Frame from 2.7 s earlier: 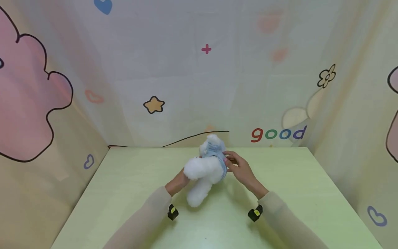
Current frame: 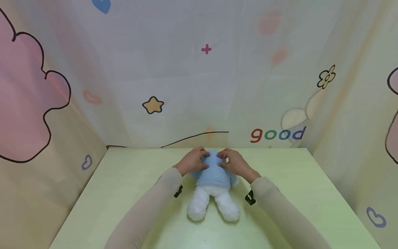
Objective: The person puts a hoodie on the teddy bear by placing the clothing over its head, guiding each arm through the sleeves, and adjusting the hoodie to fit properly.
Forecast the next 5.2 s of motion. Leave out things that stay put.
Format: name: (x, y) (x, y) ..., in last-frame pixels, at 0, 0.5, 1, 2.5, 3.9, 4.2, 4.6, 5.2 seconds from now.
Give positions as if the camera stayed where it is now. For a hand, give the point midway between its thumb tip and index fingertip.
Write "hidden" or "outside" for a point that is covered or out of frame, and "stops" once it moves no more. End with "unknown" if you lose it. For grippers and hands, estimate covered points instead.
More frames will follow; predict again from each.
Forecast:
left hand: (211, 159) (209, 165) (209, 162) (207, 165) (209, 168) (209, 171) (201, 163) (193, 174)
right hand: (218, 158) (217, 163) (217, 162) (218, 164) (217, 169) (217, 171) (225, 167) (215, 169)

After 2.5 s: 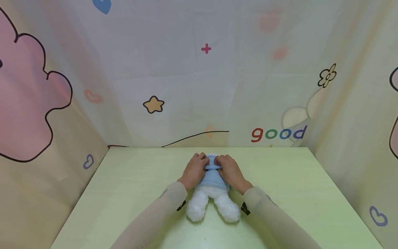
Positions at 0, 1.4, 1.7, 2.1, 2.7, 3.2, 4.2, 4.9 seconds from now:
white teddy bear in blue hoodie: (212, 184) (212, 186) (213, 187) (210, 182) (209, 181) (208, 175) (212, 174) (212, 173)
left hand: (207, 164) (209, 167) (209, 170) (201, 162) (194, 173) (195, 162) (205, 168) (189, 165)
right hand: (219, 163) (217, 168) (217, 170) (225, 166) (215, 168) (220, 162) (228, 161) (237, 165)

